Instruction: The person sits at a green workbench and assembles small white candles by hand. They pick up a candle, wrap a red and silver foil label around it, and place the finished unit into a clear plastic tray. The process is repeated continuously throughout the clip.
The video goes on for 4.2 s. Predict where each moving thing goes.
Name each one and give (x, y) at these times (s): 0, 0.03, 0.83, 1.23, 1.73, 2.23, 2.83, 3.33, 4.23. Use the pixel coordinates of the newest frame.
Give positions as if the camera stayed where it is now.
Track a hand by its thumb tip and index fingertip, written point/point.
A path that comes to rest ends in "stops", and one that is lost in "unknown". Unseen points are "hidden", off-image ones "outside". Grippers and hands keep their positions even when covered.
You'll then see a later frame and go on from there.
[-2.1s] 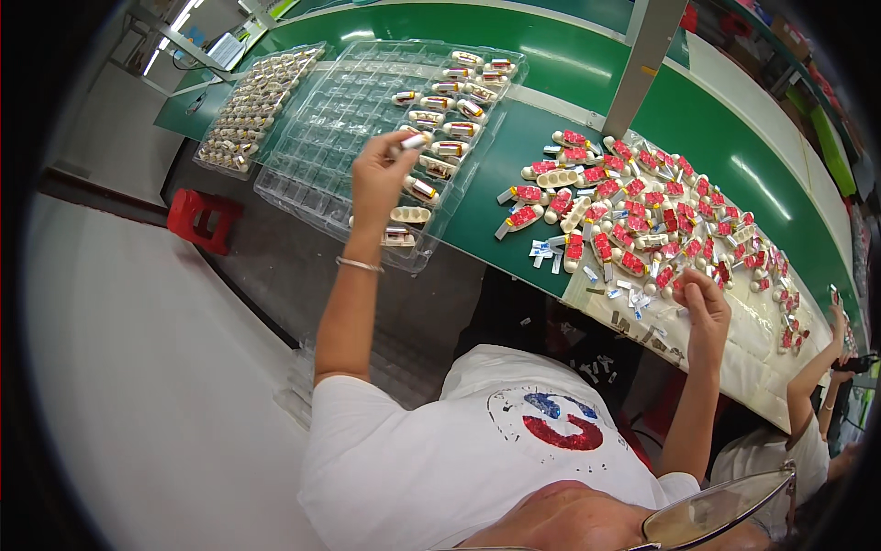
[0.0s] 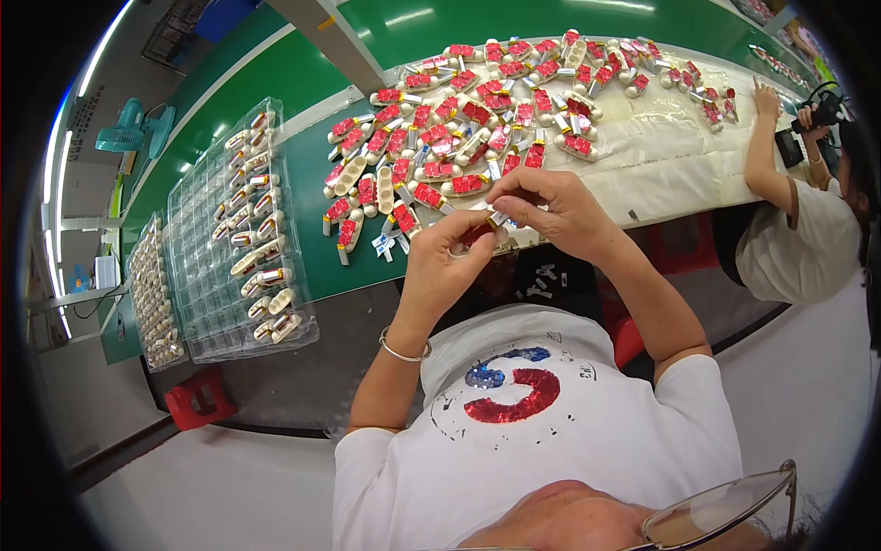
white candle with red and silver label: (478, 233) (478, 235) (489, 244) (488, 244) (486, 269) (493, 249) (478, 223) (476, 232) (493, 221)
left hand: (491, 230)/(493, 220) (491, 229)/(495, 222) (474, 219)/(484, 219) (477, 218)/(483, 217) (488, 240)/(494, 245) (480, 220)/(498, 219) (490, 239)/(478, 203) (488, 247)/(476, 211) (462, 224)/(467, 206)
right hand: (499, 205)/(494, 202) (498, 205)/(493, 203) (512, 216)/(488, 206) (511, 217)/(494, 202) (513, 209)/(507, 208) (511, 233)/(495, 205) (505, 230)/(489, 197) (501, 241)/(483, 218) (501, 223)/(488, 201)

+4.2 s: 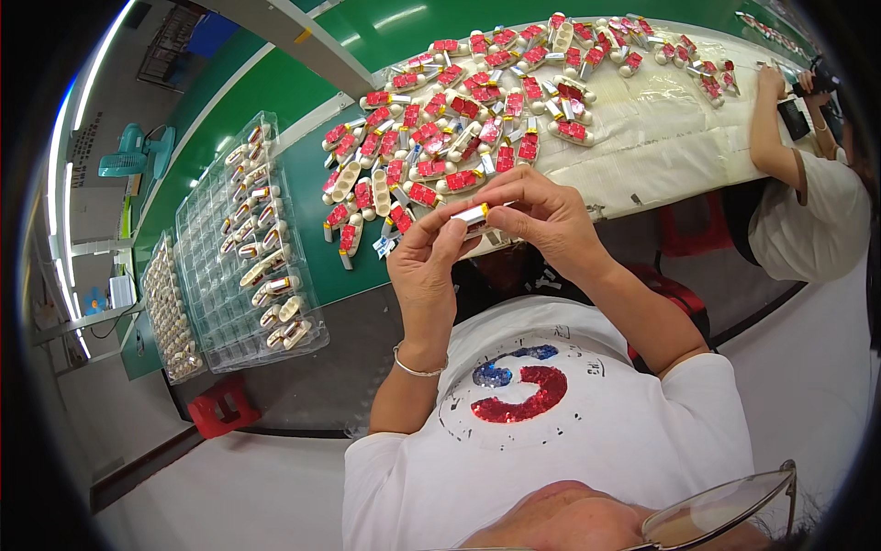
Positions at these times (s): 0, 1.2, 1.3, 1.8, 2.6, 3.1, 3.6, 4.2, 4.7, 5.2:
white candle with red and silver label: (471, 220) (464, 219) (461, 223) (457, 222) (230, 261) (228, 251) (228, 266) stops
white candle with red and silver label: hidden hidden hidden hidden hidden (541, 150) (477, 242) (457, 254) (454, 252) (447, 244)
left hand: (455, 222)/(459, 203) (473, 241)/(457, 214) (469, 244)/(457, 220) (466, 240)/(460, 207) (231, 263)/(227, 256) (234, 255)/(227, 238) (478, 208)/(484, 185) (449, 211)/(459, 205) (455, 213)/(461, 211) (452, 199)/(465, 203)
right hand: (493, 218)/(479, 197) (485, 210)/(470, 167) (484, 225)/(465, 194) (470, 213)/(457, 203) (574, 143)/(544, 126) (559, 140)/(550, 126) (487, 196)/(488, 189) (485, 215)/(458, 201) (483, 215)/(465, 204) (497, 219)/(496, 212)

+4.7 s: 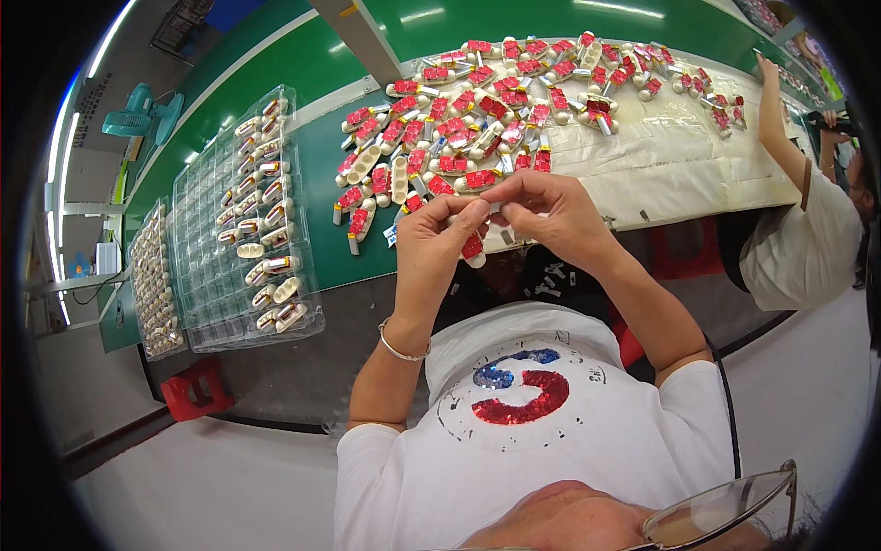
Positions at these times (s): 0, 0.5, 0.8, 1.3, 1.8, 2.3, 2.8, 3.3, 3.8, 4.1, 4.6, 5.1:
white candle with red and silver label: (472, 245) (464, 239) (464, 244) (477, 244) (491, 203) (479, 208) (466, 219) (469, 224) (486, 219) (480, 223) (292, 249) (230, 257)
left hand: (478, 206)/(482, 206) (475, 193)/(485, 200) (483, 201)/(492, 208) (474, 193)/(492, 195) (491, 215)/(485, 183) (492, 229)/(480, 190) (476, 231)/(468, 195) (481, 229)/(472, 201) (474, 236)/(471, 211) (479, 237)/(476, 218) (286, 244)/(287, 233) (234, 250)/(232, 247)
right hand: (505, 212)/(489, 199) (517, 217)/(519, 211) (511, 211)/(509, 204) (521, 219)/(509, 193) (521, 197)/(515, 172) (510, 204)/(500, 181) (499, 222)/(483, 202) (499, 227)/(478, 204) (501, 231)/(492, 197) (494, 227)/(484, 204) (576, 167)/(554, 143) (576, 150)/(569, 140)

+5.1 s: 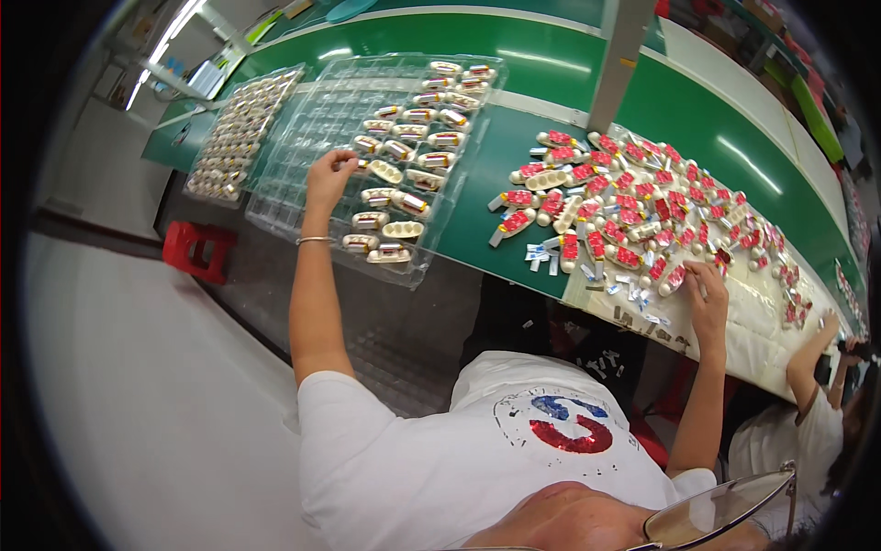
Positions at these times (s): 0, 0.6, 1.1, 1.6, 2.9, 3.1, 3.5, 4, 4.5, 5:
white candle with red and silver label: (673, 280) (650, 269) (647, 297) (645, 302) (627, 298) (630, 310) (648, 309) (664, 300) (652, 290) (649, 293)
left hand: (354, 160)/(352, 157) (582, 230)/(589, 204) (614, 276)/(619, 270) (618, 278)/(620, 279) (611, 271)/(609, 283) (620, 282)/(622, 290) (628, 273)/(635, 285) (629, 308)/(634, 274) (622, 297)/(627, 270) (622, 304)/(626, 279)
right hand: (690, 276)/(689, 265) (640, 269)/(634, 248) (643, 285)/(629, 271) (640, 290)/(626, 269) (637, 284)/(638, 282) (658, 268)/(653, 263) (645, 304)/(649, 279) (655, 294)/(657, 273) (637, 300)/(645, 278) (632, 304)/(638, 286)

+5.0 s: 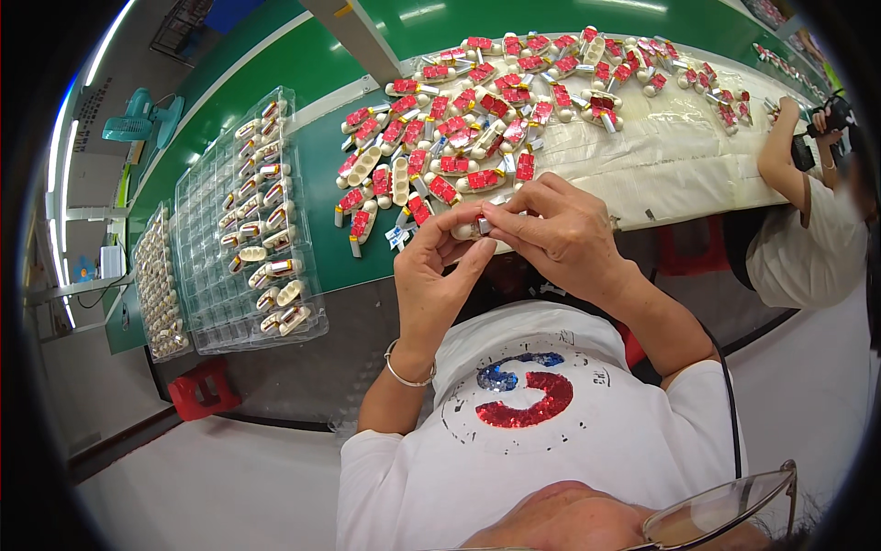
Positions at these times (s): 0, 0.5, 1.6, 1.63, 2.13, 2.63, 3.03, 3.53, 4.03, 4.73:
white candle with red and silver label: (472, 229) (479, 213) (237, 295) (237, 292) stops
white candle with red and silver label: hidden hidden (546, 162) (547, 159) (487, 195) (445, 237) (453, 258) (454, 271) (461, 266) (463, 244)
left hand: (489, 239)/(480, 210) (468, 227)/(457, 209) (240, 301)/(232, 293) (240, 298)/(233, 290) (240, 284)/(227, 265) (411, 246)/(391, 205) (459, 232)/(463, 216) (457, 233)/(470, 232) (466, 226)/(474, 221) (493, 239)/(499, 226)
right hand: (500, 232)/(489, 212) (496, 224)/(481, 192) (555, 156)/(544, 143) (555, 154)/(544, 142) (519, 184)/(502, 158) (472, 217)/(455, 207) (484, 224)/(464, 216) (491, 225)/(467, 218) (495, 216)/(476, 214) (505, 183)/(500, 191)

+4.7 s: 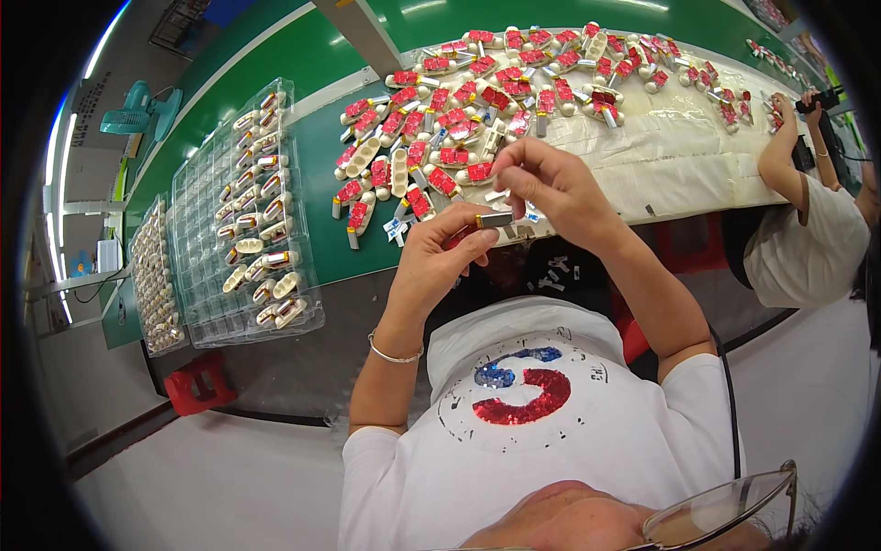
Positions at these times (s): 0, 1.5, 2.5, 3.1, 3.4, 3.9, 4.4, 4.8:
white candle with red and silver label: (461, 237) (488, 218) (472, 215) (486, 210) (478, 208) (265, 282) (239, 302) (237, 303)
white candle with red and silver label: hidden hidden hidden hidden hidden hidden (577, 56) (530, 140)
left hand: (492, 232)/(498, 219) (488, 232)/(479, 195) (481, 234)/(470, 203) (477, 236)/(463, 211) (469, 227)/(457, 194) (288, 282)/(277, 272) (243, 305)/(240, 293) (245, 281)/(241, 270)
right hand: (505, 176)/(500, 184) (503, 214)/(500, 182) (496, 225)/(487, 203) (489, 228)/(477, 193) (476, 223)/(465, 195) (549, 137)/(546, 110) (581, 95)/(574, 79) (544, 135)/(533, 117)

